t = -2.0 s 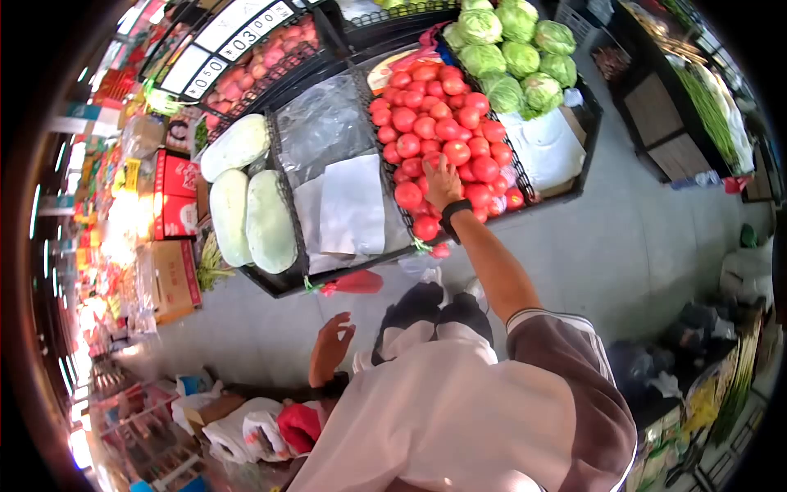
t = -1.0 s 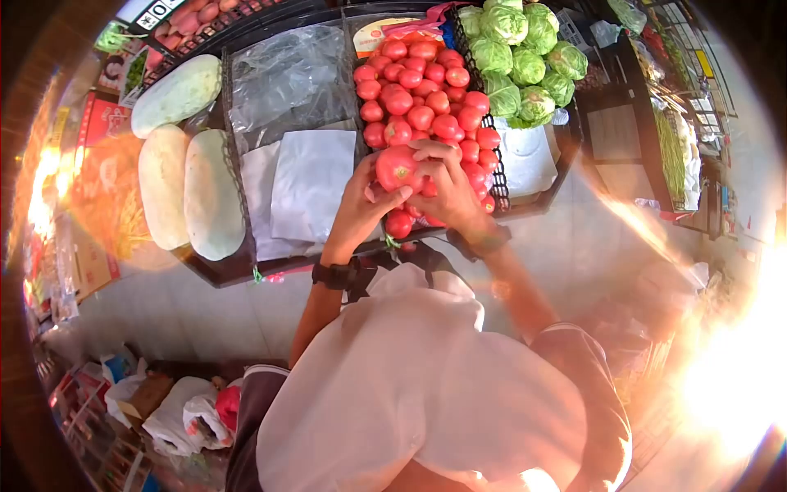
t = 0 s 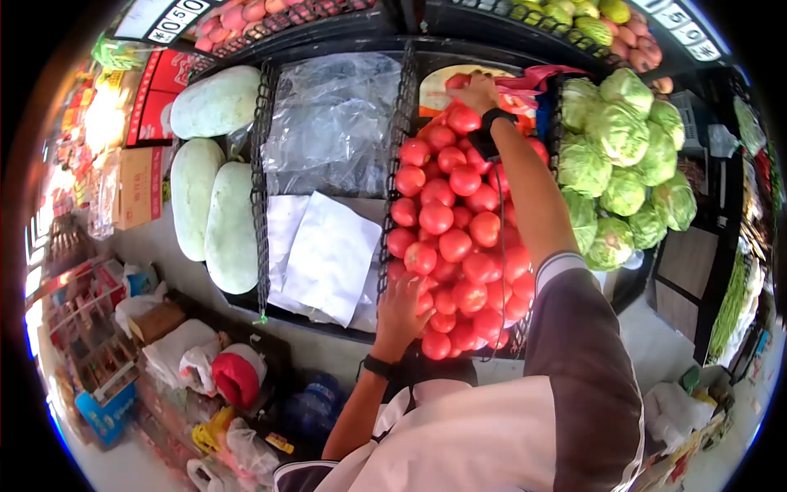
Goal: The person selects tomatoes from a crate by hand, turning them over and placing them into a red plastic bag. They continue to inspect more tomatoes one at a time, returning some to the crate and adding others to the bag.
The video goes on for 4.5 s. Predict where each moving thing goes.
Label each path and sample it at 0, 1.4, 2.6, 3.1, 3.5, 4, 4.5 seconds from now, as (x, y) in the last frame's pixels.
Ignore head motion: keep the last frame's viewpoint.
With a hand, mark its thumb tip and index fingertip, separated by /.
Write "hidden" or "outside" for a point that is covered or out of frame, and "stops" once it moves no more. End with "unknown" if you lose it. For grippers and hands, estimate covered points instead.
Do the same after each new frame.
small red tomato: (459, 84) (449, 64) (439, 69) (440, 67) (433, 63) stops
red tomato: (464, 118) (478, 125) (470, 70) stops
orange-yellow tomato: hidden hidden (502, 129) (494, 129) (515, 116) (533, 281) (510, 149)
left hand: (430, 307)/(423, 276) (467, 123)/(473, 126) (441, 77)/(443, 56) (443, 79)/(448, 55) (479, 101)/(473, 99) (520, 301)/(505, 241) (496, 164)/(485, 150)
right hand: (445, 90)/(469, 77) (475, 149)/(479, 104) (490, 86)/(500, 62) (492, 145)/(493, 118) (508, 138)/(517, 94) (518, 310)/(563, 250) (494, 180)/(528, 127)

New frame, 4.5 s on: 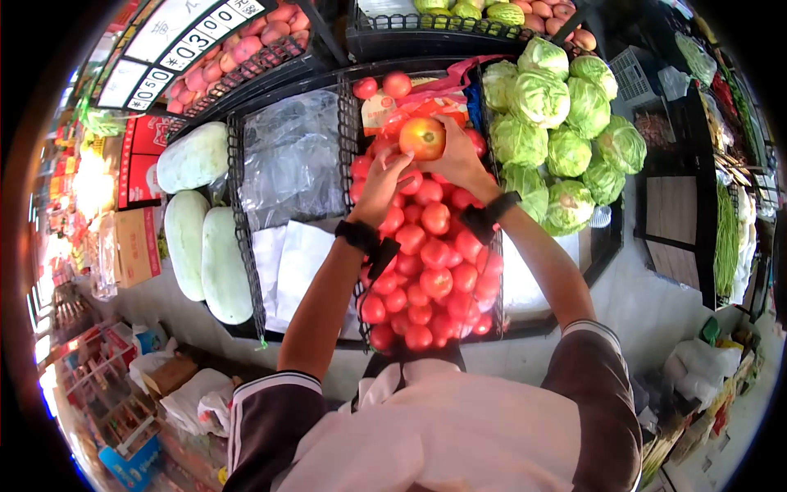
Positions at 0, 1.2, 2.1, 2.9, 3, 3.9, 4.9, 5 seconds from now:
orange-yellow tomato: (422, 138) (427, 81) stops
small red tomato: (472, 141) (467, 141) (451, 87) (463, 88) stops
large red tomato: hidden hidden hidden hidden hidden (403, 145) (367, 110) (367, 110)
left hand: (409, 153)/(404, 146) (420, 203)/(419, 187) (424, 175)/(419, 153) (423, 178)/(419, 152) (422, 178)/(418, 152) (392, 152)/(392, 141) (396, 195)/(388, 178) (393, 191)/(386, 173)
right hand: (415, 167)/(435, 116) (466, 172)/(460, 149) (441, 87)/(467, 78) (463, 143)/(455, 133) (462, 142)/(456, 133) (399, 167)/(409, 126) (397, 140)/(402, 131) (399, 170)/(401, 154)

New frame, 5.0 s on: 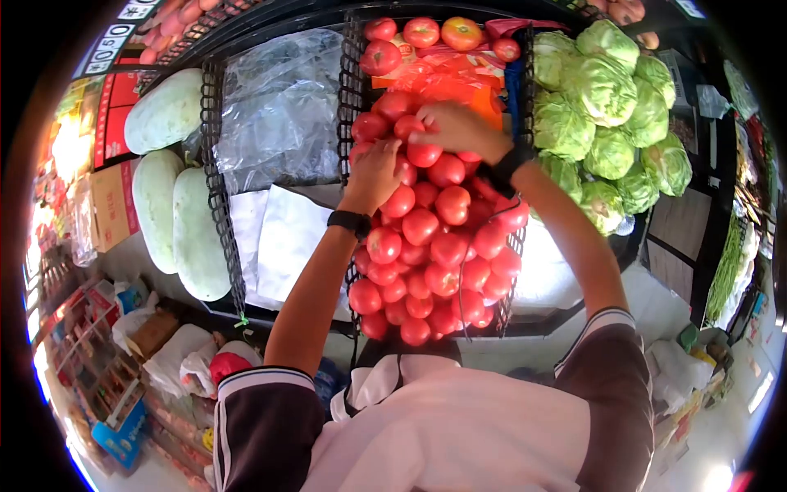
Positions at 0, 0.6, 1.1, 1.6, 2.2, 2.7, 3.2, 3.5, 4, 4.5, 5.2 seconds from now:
red tomato: (411, 128) (395, 313) (379, 443) (416, 84) (419, 61) (411, 73) stops
red tomato: hidden hidden hidden hidden (415, 127) (451, 126) (440, 477) outside outside (370, 327) (442, 61)
left hand: (405, 165)/(398, 141) (381, 342)/(358, 295) (355, 449)/(365, 410) (396, 267)/(395, 237) (410, 232)/(408, 210) (440, 179)/(434, 162) (425, 416)/(433, 367) (370, 486)/(338, 464) (321, 477)/(296, 471) (374, 376)/(351, 348) (423, 93)/(416, 73)
right hand: (418, 142)/(422, 121) (411, 334)/(383, 286) (372, 456)/(392, 449) (399, 113)/(431, 70) (416, 74)/(438, 43) (440, 140)/(433, 104) (420, 399)/(452, 408) (362, 467)/(369, 479) outside/(317, 458) (376, 329)/(387, 275) (434, 75)/(452, 44)

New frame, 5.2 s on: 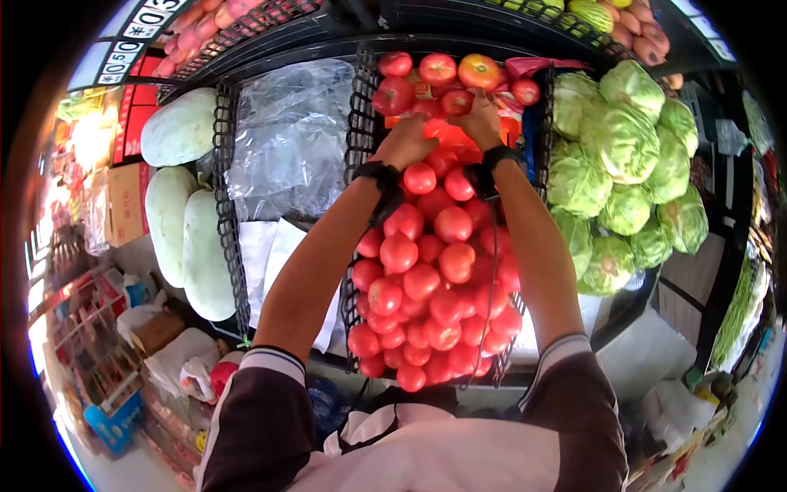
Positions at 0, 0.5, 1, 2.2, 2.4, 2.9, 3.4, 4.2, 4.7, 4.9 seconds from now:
red tomato: (424, 112) (427, 98) (426, 109) (426, 109) (426, 109) (426, 109) (424, 102) (420, 98) (426, 95) (427, 99)
red tomato: (460, 183) (460, 183) (459, 182) outside outside (508, 240) (500, 112) stops
left hand: (434, 141)/(428, 118) (430, 120)/(442, 95) (434, 208)/(434, 192) outside outside (456, 357)/(449, 309) (429, 121)/(440, 98) (420, 108)/(431, 85) (432, 110)/(435, 83) (430, 113)/(432, 84)
right hand: (448, 118)/(468, 85) (458, 125)/(486, 97) (460, 194)/(463, 167) outside outside (502, 257)/(531, 225) (488, 120)/(512, 103) (510, 104)/(529, 90) (510, 85)/(526, 67) (511, 78)/(521, 65)

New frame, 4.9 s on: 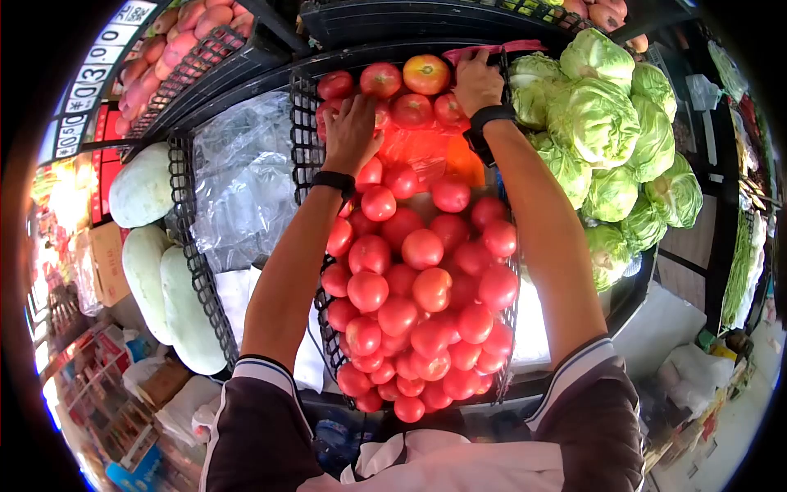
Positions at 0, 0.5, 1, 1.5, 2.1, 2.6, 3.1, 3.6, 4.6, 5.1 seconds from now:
oblong red tomato: (450, 193) (450, 193) (454, 245) outside outside (483, 131) (483, 111) stops
red tomato: hidden hidden hidden hidden hidden (489, 217) (489, 217) (487, 220) (380, 473) (329, 410)
left hand: (378, 131)/(373, 99) (366, 139)/(370, 111) (336, 392)/(327, 370) outside outside (411, 307)/(392, 258) (426, 211)/(426, 192) (399, 333)/(397, 314) outside/(355, 489) (289, 440)/(334, 395)
right hand: (461, 74)/(470, 58) (460, 176)/(459, 150) (438, 272)/(467, 211) outside outside (474, 139)/(481, 119) (481, 107)/(477, 100) (498, 243)/(497, 237) outside/(376, 450) (389, 479)/(375, 450)

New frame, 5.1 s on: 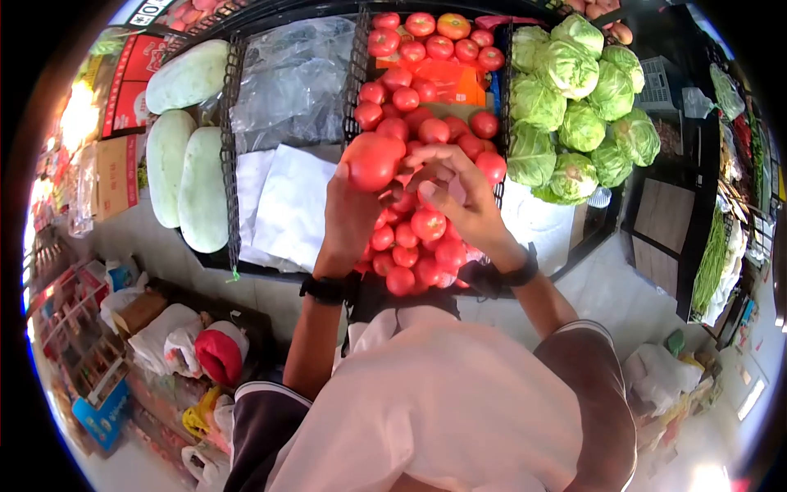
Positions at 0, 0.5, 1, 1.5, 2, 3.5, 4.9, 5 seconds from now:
red tomato: (371, 161) (372, 71) (378, 62) (377, 66) (382, 63) (377, 69) stops
orange-red tomato: hidden hidden hidden hidden hidden (409, 92) (364, 375) (372, 352)
left hand: (339, 162)/(381, 147) (388, 76)/(360, 56) (386, 71)/(384, 39) (383, 68)/(380, 58) (386, 52)/(393, 62) (353, 138)/(358, 138) (357, 377)/(357, 353) (366, 354)/(365, 328)
right hand: (420, 191)/(415, 157) (418, 51)/(411, 48) (391, 86)/(401, 69) (407, 79)/(418, 52) (398, 81)/(405, 59) (407, 101)/(415, 85) (361, 396)/(376, 389) (370, 376)/(379, 359)

